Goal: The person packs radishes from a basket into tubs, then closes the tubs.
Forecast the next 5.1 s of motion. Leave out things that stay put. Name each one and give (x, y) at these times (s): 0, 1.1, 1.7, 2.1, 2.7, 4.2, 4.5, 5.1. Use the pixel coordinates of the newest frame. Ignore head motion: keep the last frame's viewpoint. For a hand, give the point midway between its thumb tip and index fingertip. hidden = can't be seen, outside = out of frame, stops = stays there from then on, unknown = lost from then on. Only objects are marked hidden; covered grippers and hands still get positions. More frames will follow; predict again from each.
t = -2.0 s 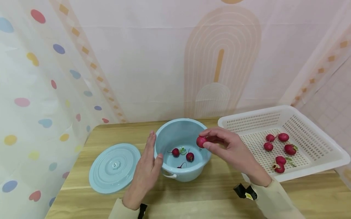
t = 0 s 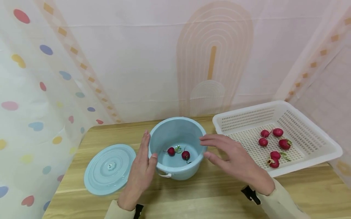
red radish with green leaves: (275, 156) (275, 156) (275, 156) (275, 156) (274, 155) (276, 141) (277, 139) (277, 138)
right hand: (194, 149) (254, 139) (263, 143) (266, 146) (265, 150) (268, 142) (268, 140) (267, 138)

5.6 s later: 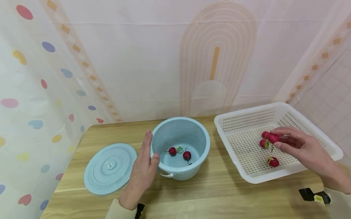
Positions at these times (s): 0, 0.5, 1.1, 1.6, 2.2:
red radish with green leaves: (273, 138) (265, 137) (252, 136) (241, 135) (221, 136)
right hand: (264, 139) (256, 139) (244, 139) (233, 139) (214, 139)

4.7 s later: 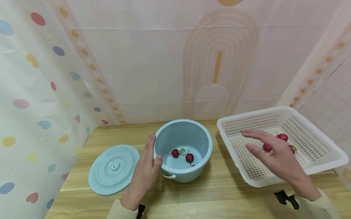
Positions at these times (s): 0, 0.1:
right hand: (235, 140) (242, 138)

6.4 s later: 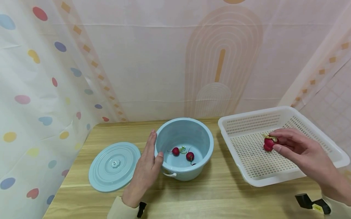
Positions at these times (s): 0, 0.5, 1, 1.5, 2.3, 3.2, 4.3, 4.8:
red radish with yellowish stem: (269, 142) (262, 140) (253, 138) (239, 137) (216, 139) (196, 143) (174, 161) (174, 161)
right hand: (263, 141) (256, 140) (247, 138) (233, 136) (209, 137) (187, 143) (181, 150) (209, 147)

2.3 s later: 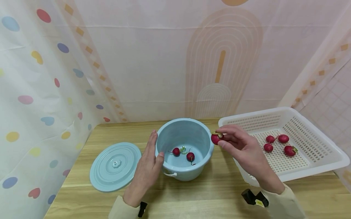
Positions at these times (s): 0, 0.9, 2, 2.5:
red radish with yellowish stem: (216, 139) (196, 143) (175, 161) (175, 161)
right hand: (209, 137) (188, 143) (182, 150) (209, 147)

